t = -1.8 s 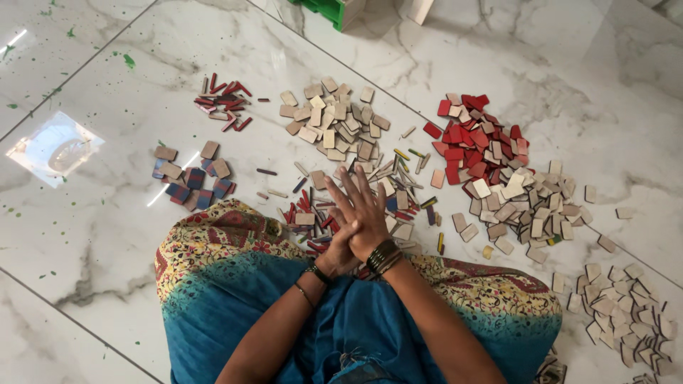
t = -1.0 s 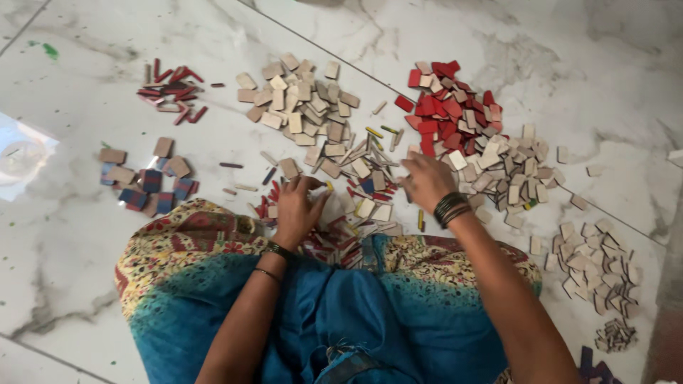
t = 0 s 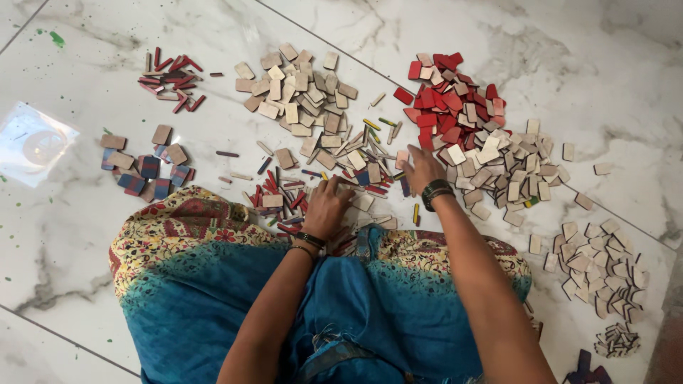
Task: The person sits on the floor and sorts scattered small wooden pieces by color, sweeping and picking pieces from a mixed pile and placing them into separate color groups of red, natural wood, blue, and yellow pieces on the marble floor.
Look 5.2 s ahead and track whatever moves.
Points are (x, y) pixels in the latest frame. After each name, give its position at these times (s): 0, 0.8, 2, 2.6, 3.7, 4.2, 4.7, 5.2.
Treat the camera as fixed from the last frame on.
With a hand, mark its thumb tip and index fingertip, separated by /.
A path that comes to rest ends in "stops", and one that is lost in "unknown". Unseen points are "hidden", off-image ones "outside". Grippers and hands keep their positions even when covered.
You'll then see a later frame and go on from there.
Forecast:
red wooden tile: (402, 159) (401, 152) (352, 170) (352, 172) hidden hidden hidden hidden
left hand: (347, 204)/(352, 191) (335, 188)/(325, 158) (325, 189)/(326, 165) (330, 186)/(333, 167) (347, 245)/(344, 246) (352, 245)/(352, 243) (328, 195)/(328, 175) (403, 91)/(395, 67)
right hand: (400, 163)/(409, 145) (397, 165)/(399, 129) (359, 171)/(356, 160) (360, 172)/(368, 164) (395, 192)/(408, 180) (368, 196)/(384, 204) (377, 181)/(374, 180) (361, 198)/(363, 193)

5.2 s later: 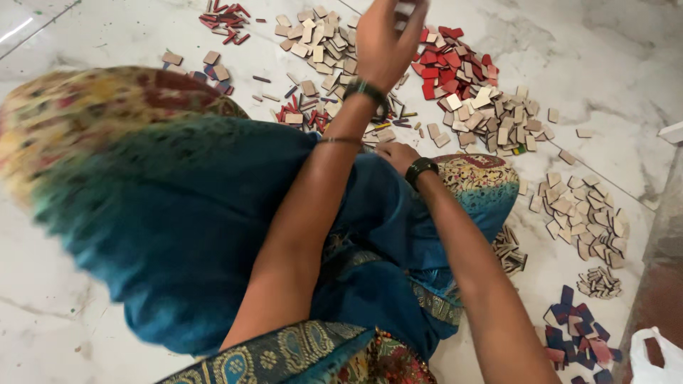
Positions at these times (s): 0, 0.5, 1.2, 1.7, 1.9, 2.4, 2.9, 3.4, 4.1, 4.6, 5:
bunch of mixed colored wooden sticks: (312, 115) (312, 115) (312, 115) (312, 115) (312, 115) (329, 130) (336, 128) (320, 130) stops
natural wood tile: hidden hidden (432, 139) (432, 139) (432, 139) (432, 139) (432, 139) (434, 152) (438, 116) hidden hidden
right hand: (370, 150)/(372, 150) (371, 213)/(372, 209) (363, 192)/(364, 193) (368, 236)/(386, 245) (366, 239)/(379, 238) (364, 164)/(366, 155) (369, 177)/(374, 141) (432, 181)/(442, 160) (447, 144)/(450, 130) (509, 136)/(514, 128) (427, 159)/(431, 156)

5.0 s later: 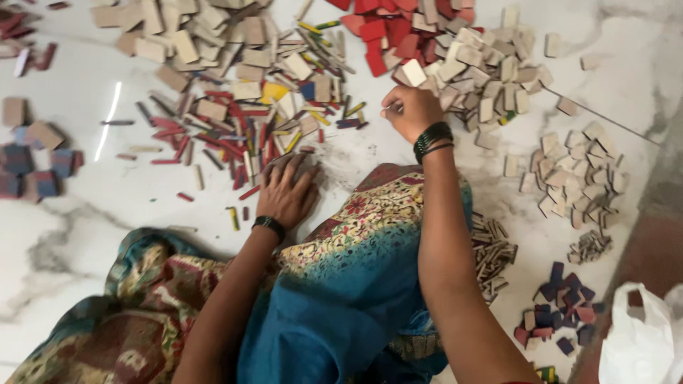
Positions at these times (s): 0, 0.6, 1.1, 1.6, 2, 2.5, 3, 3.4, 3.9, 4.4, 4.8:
blue and red wooden tile: (307, 92) (307, 92) (307, 92) (307, 92) (307, 111) (301, 115) (306, 124) (312, 124) stops
pale wooden tile: hidden hidden hidden hidden hidden hidden hidden (312, 111) (359, 102) (358, 99) (394, 50)
tan rectangular wooden tile: (322, 89) (322, 89) (322, 89) (319, 107) (317, 120) (319, 125) (322, 130) stops
left hand: (314, 190)/(315, 169) (310, 173)/(306, 150) (301, 166)/(293, 141) (294, 160)/(286, 132) (296, 164)/(287, 141) (299, 158)/(284, 151) (279, 164)/(262, 141) (281, 162)/(262, 138) (281, 161)/(264, 139) (294, 165)/(281, 141) (289, 168)/(276, 144)
right hand: (386, 114)/(390, 109) (349, 128)/(355, 98) (348, 118)/(355, 108) (339, 104)/(332, 91) (357, 90)/(340, 93) (307, 127)/(305, 102) (310, 134)/(296, 115) (328, 109)/(321, 104) (378, 81)/(363, 79) (353, 106)/(363, 90) (400, 43)/(394, 34)

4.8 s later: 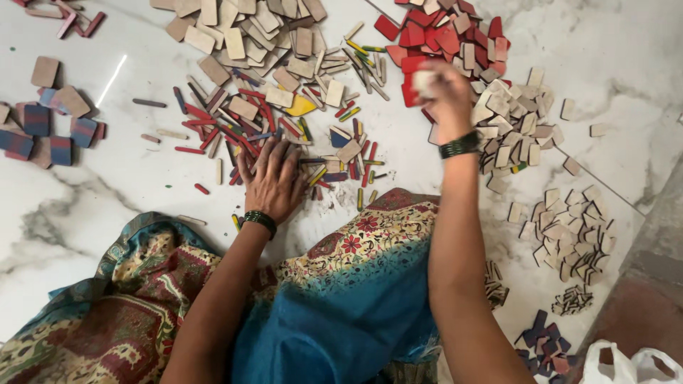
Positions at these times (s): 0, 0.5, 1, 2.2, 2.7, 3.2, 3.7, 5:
blue and red wooden tile: (338, 139) (338, 139) (338, 139) (350, 114) (186, 114) (74, 164) stops
tan rectangular wooden tile: (348, 151) (348, 151) (347, 145) hidden hidden (273, 133) (326, 106) hidden
left hand: (303, 175)/(295, 150) (307, 178)/(302, 151) (308, 174)/(301, 148) (318, 167)/(308, 141) (327, 162)/(316, 140) (328, 158)/(317, 133) (318, 161)/(308, 136) (337, 169)/(325, 149)
right hand: (432, 79)/(428, 69) (508, 73)/(511, 69) (344, 156)/(345, 124) (364, 112)/(358, 97) (222, 105)/(206, 91) (318, 141)/(294, 93) (384, 83)/(347, 80) (343, 135)/(346, 115)

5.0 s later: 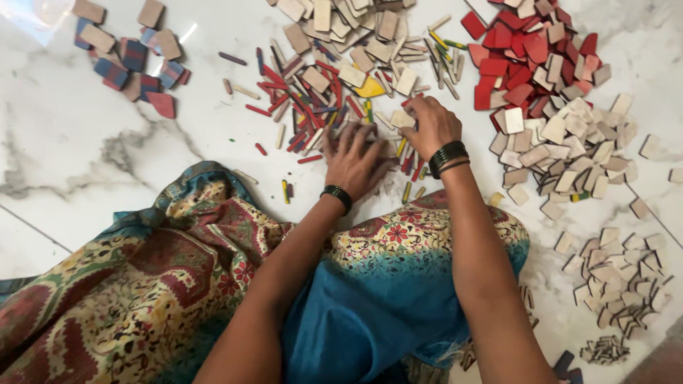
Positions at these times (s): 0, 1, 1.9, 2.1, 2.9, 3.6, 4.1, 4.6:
yellow wooden piece: (369, 87) (369, 87) (369, 87) (369, 87) (369, 87) (369, 87) (372, 100) (378, 149)
bunch of mixed colored wooden sticks: (315, 109) (315, 109) (315, 109) (315, 109) (315, 109) (315, 109) (315, 109) (348, 156)
small stack of natural wood tiles: (402, 119) (396, 100) (425, 86) (425, 86) (411, 95) hidden hidden hidden
left hand: (388, 162)/(381, 140) (387, 167)/(380, 149) (382, 184)/(384, 159) (378, 177)/(386, 166) (332, 101)/(361, 97) outside (340, 94)/(351, 57) (348, 136)/(350, 95)
right hand: (401, 130)/(409, 111) (394, 105)/(400, 97) (418, 82)/(421, 68) (419, 82)/(422, 66) (434, 71)/(409, 53) (483, 61)/(469, 41) (377, 119)/(374, 90) (381, 125)/(380, 94)

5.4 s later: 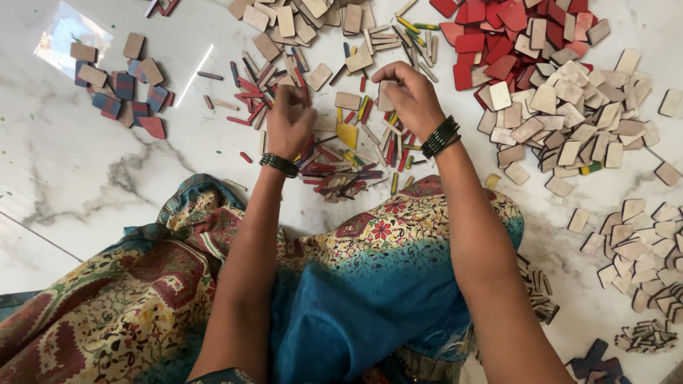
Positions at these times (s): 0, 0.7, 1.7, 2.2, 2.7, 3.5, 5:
bunch of mixed colored wooden sticks: (336, 160) (336, 160) (336, 160) (336, 160) (336, 160) (344, 151) (350, 154)
handful of natural wood tiles: (296, 110) (306, 108) (331, 123) (333, 86) hidden hidden hidden
left hand: (312, 110)/(306, 99) (309, 109)/(312, 98) (306, 101)/(332, 98) (337, 84)/(308, 52) (360, 79)/(363, 43) (292, 114)/(277, 94) (328, 204)/(340, 151)
right hand: (385, 86)/(376, 82) (348, 125)/(356, 111) (385, 91)/(369, 66) (376, 91)/(367, 81) (424, 70)/(420, 51) (417, 70)/(417, 36) (434, 160)/(469, 121)

